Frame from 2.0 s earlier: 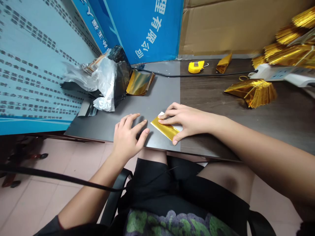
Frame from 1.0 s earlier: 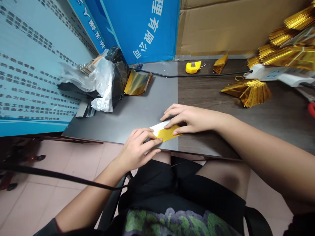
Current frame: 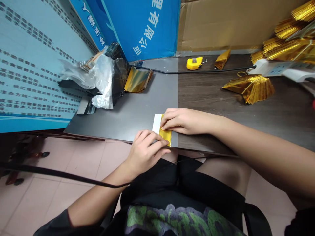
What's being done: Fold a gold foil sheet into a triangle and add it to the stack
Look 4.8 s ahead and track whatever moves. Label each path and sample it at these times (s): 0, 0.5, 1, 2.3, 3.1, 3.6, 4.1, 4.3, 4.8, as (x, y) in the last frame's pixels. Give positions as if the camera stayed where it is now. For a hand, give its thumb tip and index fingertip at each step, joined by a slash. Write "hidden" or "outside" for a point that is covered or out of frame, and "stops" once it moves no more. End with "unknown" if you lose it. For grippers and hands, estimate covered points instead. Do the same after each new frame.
gold foil sheet with white backing: (163, 130) (159, 129) stops
left hand: (167, 146)/(166, 143) (159, 137)/(157, 141) (157, 140)/(154, 142) (155, 149)/(155, 143) (156, 138)/(153, 145) (155, 138)/(152, 145) stops
right hand: (167, 129)/(162, 134) (164, 142)/(165, 137) (160, 134)/(161, 135) (160, 139)/(165, 138) (159, 133)/(162, 134) stops

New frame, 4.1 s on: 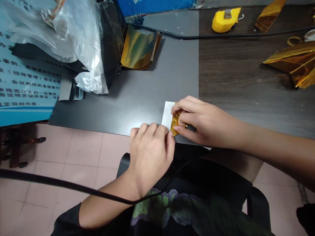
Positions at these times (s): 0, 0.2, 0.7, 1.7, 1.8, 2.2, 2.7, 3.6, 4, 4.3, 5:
gold foil sheet with white backing: (172, 122) (172, 122) (173, 122) (172, 122) (172, 122) (173, 113) (173, 113) (174, 112) (176, 112) stops
left hand: (169, 132)/(164, 141) (168, 132)/(165, 141) (168, 132)/(164, 141) (169, 132)/(165, 142) (169, 132)/(165, 142) (168, 123)/(164, 129) (167, 125)/(164, 121) (173, 139)/(175, 126) (175, 140)/(175, 126) (177, 141)/(179, 123) (194, 144)/(194, 124)
right hand: (176, 126)/(183, 132) (176, 126)/(184, 132) (176, 126)/(184, 132) (176, 127)/(184, 132) (176, 127)/(185, 131) (175, 118)/(183, 122) (175, 117)/(182, 118) (176, 116)/(178, 118) (184, 115)/(182, 118) (182, 118)/(180, 117) (187, 116)/(185, 118)

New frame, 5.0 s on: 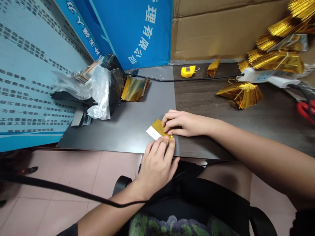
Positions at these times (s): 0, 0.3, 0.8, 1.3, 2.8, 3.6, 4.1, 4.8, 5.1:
gold foil sheet with white backing: (160, 131) (161, 133) (161, 134) (161, 136) (164, 137) stops
left hand: (177, 156)/(174, 138) (179, 160)/(176, 143) (177, 162)/(176, 144) (170, 156)/(169, 137) (153, 133)/(158, 129) (150, 134)/(159, 131) (148, 136)/(159, 133) stops
right hand: (167, 132)/(167, 134) (167, 133)/(169, 136) (168, 133)/(169, 136) (167, 135)/(167, 136) (167, 134)/(164, 133) (167, 134)/(161, 132) stops

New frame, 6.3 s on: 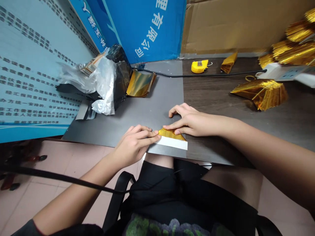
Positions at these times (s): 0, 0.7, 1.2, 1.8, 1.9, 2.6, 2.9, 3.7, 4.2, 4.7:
gold foil sheet with white backing: (169, 137) (170, 136) (170, 137) (167, 140) (167, 141) (169, 139) (174, 143) stops
left hand: (151, 141)/(162, 137) (151, 139)/(162, 133) (152, 140)/(162, 134) (151, 142)/(161, 136) (148, 143)/(158, 139) (175, 155)/(179, 147) (179, 156)/(180, 152) (183, 157)/(185, 155) (184, 157)/(183, 156) (183, 159)/(188, 156)
right hand: (173, 133)/(163, 130) (174, 132)/(164, 125) (173, 132)/(164, 129) (171, 140)/(155, 133) (171, 140)/(155, 134) (171, 143)/(158, 135) (179, 141)/(165, 139) (178, 144)/(169, 144) (169, 137)/(171, 140) (168, 136)/(172, 139)

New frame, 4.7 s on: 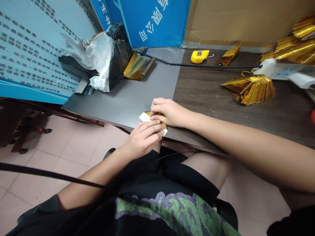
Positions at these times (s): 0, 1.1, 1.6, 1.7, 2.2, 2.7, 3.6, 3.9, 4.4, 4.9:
left hand: (160, 136)/(164, 134) (160, 133)/(158, 133) (160, 129)/(155, 131) (159, 129)/(154, 131) (159, 129)/(154, 131) (159, 130)/(154, 133) (158, 130)/(155, 133) (158, 130)/(155, 131) (156, 128)/(152, 131) (153, 134)/(153, 131)
right hand: (151, 116)/(155, 120) (163, 128)/(162, 126) (163, 129)/(162, 129) (163, 130)/(163, 128) (164, 129)/(162, 128) (163, 129)/(162, 129) (165, 130)/(162, 128) (162, 132)/(163, 129) (159, 133)/(163, 129) (159, 133)/(162, 130)

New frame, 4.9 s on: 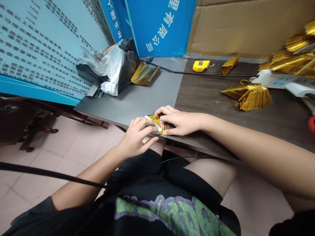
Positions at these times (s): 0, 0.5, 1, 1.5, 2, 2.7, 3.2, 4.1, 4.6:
gold foil sheet with white backing: (156, 124) (153, 124) (156, 126) (154, 132) (157, 121) (167, 110) stops
left hand: (156, 135)/(156, 131) (146, 131)/(146, 115) (144, 124)/(141, 123) (147, 128)/(140, 122) (151, 114)/(148, 107) (161, 101)/(161, 102) (161, 102)/(163, 102) (159, 103)/(164, 100) (159, 104)/(164, 100)
right hand: (162, 134)/(164, 131) (160, 133)/(165, 130) (159, 138)/(157, 127) (160, 145)/(148, 131) (155, 133)/(152, 120) (160, 119)/(165, 107) (161, 118)/(164, 105) stops

